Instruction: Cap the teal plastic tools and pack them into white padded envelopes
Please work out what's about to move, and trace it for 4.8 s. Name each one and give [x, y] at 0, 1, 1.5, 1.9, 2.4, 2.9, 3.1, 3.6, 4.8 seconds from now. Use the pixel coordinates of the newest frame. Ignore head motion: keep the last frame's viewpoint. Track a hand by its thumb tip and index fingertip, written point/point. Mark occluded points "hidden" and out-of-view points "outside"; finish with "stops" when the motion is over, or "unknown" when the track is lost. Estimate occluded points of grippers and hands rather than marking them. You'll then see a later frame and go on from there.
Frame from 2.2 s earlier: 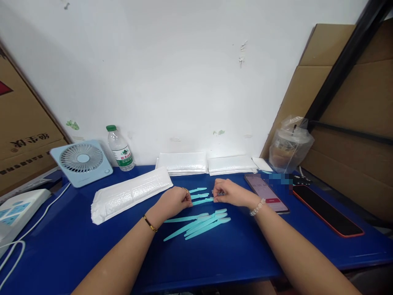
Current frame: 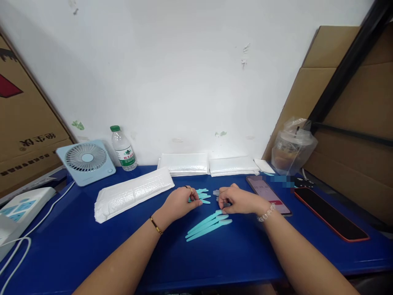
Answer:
teal plastic tool: [209, 230] [209, 230] [206, 230] [203, 199] [196, 184] [198, 188] [200, 189] [199, 216] [199, 216]
teal plastic tool: [207, 226] [208, 206] hidden hidden hidden hidden hidden hidden hidden
teal plastic tool: hidden hidden hidden hidden hidden hidden hidden [197, 200] [198, 191]
left hand: [201, 204]/[197, 202] [201, 207]/[200, 211] [205, 210]/[203, 212] [199, 194]/[199, 207] [191, 186]/[190, 192] [193, 189]/[193, 193] [194, 191]/[195, 195] [194, 204]/[193, 201] [193, 195]/[193, 199]
right hand: [223, 213]/[223, 211] [218, 204]/[219, 205] [222, 228]/[223, 223] [215, 198]/[215, 198] [227, 176]/[224, 174] [220, 178]/[221, 183] [216, 180]/[217, 185] [223, 203]/[222, 200] [217, 183]/[218, 186]

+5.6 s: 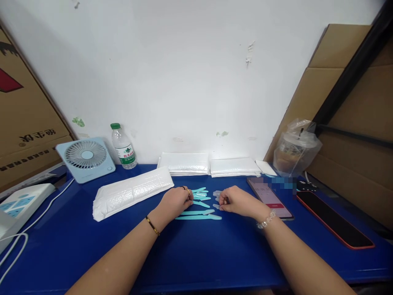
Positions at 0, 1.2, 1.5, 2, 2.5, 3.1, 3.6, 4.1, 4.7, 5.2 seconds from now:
left hand: [192, 202]/[192, 202] [190, 198]/[189, 201] [192, 196]/[192, 199] [192, 195]/[191, 198] [199, 201]/[196, 203] [192, 197]/[190, 200] [193, 193]/[191, 198] [193, 196]/[193, 194] [189, 195]/[187, 195] [189, 195]/[188, 196]
right hand: [222, 208]/[223, 210] [219, 197]/[217, 199] [218, 193]/[214, 194] [217, 187]/[216, 192] [211, 192]/[212, 198] [224, 197]/[223, 199] [218, 196]/[215, 199] [222, 192]/[218, 194] [222, 201]/[221, 200] [221, 199]/[221, 201]

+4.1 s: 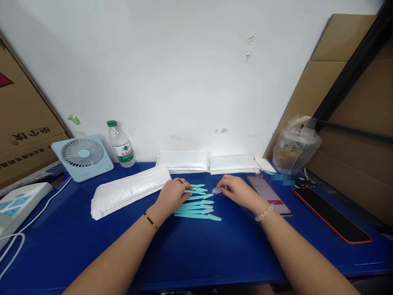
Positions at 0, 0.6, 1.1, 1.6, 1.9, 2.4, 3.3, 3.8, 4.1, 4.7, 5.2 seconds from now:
left hand: [191, 194]/[192, 191] [188, 193]/[186, 193] [188, 193]/[186, 194] [194, 195]/[192, 196] [192, 191]/[192, 187] [186, 188]/[185, 190] [189, 186]/[189, 190] [191, 186]/[191, 190] [195, 191]/[195, 195] [188, 191]/[187, 193] [190, 187]/[188, 189]
right hand: [221, 189]/[216, 192] [221, 198]/[220, 197] [220, 196]/[220, 198] [212, 198]/[216, 199] [216, 188]/[214, 188] [215, 185]/[215, 188] [215, 184]/[214, 184] [215, 183]/[215, 182] [215, 186]/[213, 185] [218, 186]/[216, 188] [217, 177]/[217, 182]

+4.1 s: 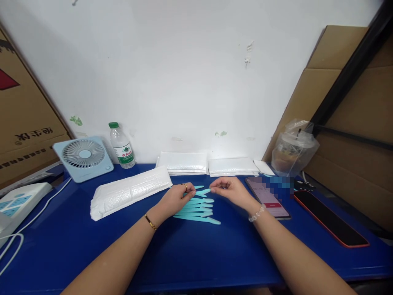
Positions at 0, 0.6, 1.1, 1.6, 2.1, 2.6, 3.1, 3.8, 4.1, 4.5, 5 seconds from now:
teal plastic tool: hidden hidden hidden hidden [192, 190] [194, 189] [195, 190] [199, 194] hidden hidden hidden
clear plastic cap: hidden hidden hidden hidden [238, 192] [216, 186] [217, 187] [208, 193] hidden hidden hidden
left hand: [195, 192]/[194, 196] [187, 193]/[187, 195] [190, 189]/[188, 191] [192, 191]/[191, 191] [184, 190]/[184, 192] [186, 187]/[186, 192] [188, 188]/[188, 193] [194, 198]/[193, 191] [191, 216]/[194, 201] [193, 213]/[194, 207] [193, 202]/[208, 184]
right hand: [214, 188]/[213, 187] [217, 189]/[215, 190] [216, 179]/[216, 184] [217, 180]/[217, 185] [241, 194]/[235, 191] [219, 188]/[213, 184] [216, 188]/[214, 188] [210, 193]/[205, 194] [204, 219]/[197, 194] [204, 213]/[200, 206] [204, 206]/[203, 201]

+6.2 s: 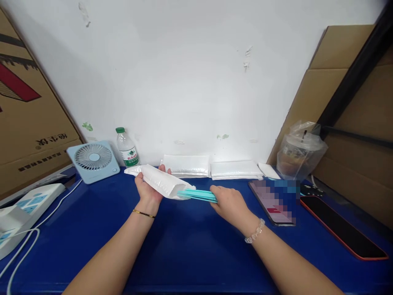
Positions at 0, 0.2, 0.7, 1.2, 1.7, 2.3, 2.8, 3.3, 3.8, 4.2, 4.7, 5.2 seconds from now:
white padded envelope: [160, 181] [161, 182] [161, 181] [153, 182] [155, 183] [150, 184] [204, 140] [221, 155] [233, 166] stops
white padded envelope: [186, 164] [186, 164] [186, 164] [186, 164] [186, 164] [186, 164] [186, 164] [186, 164] [176, 174] [166, 184] [152, 172] [142, 170]
bundle of teal plastic tools: [200, 195] [200, 194] [175, 182] [155, 185] [154, 185] hidden hidden hidden hidden hidden hidden hidden
left hand: [143, 172]/[153, 167] [146, 173]/[156, 168] [158, 173]/[165, 167] [144, 171]/[158, 165] [150, 172]/[162, 165] [149, 173]/[162, 164] [154, 166]/[165, 158] [161, 170]/[167, 168] [165, 173]/[172, 175] [158, 172]/[169, 171] [157, 171]/[152, 159] [158, 174]/[147, 158]
right hand: [214, 199]/[214, 198] [213, 198]/[214, 196] [183, 181]/[180, 179] [170, 189]/[166, 187] [166, 180]/[163, 181] [163, 189]/[161, 180] [235, 145]/[235, 150] unknown

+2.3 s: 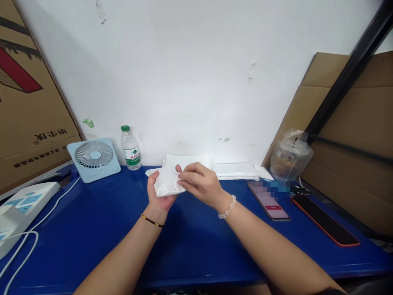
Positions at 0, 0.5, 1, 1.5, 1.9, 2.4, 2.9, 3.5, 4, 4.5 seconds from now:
white padded envelope: [170, 181] [215, 142] [227, 156] [235, 167] stops
white padded envelope: [189, 161] [189, 161] [189, 161] [178, 174] [171, 183] [163, 171] [161, 167] [141, 163] [124, 157] [146, 197]
left hand: [161, 171]/[171, 163] [168, 164]/[177, 157] [170, 169]/[174, 167] [173, 172]/[177, 175] [166, 171]/[176, 171] [173, 169]/[165, 158] [178, 172]/[164, 157] [155, 164]/[148, 153] [142, 165]/[146, 146] [142, 187]/[126, 168]
right hand: [181, 186]/[178, 177] [242, 147]/[241, 152] unknown

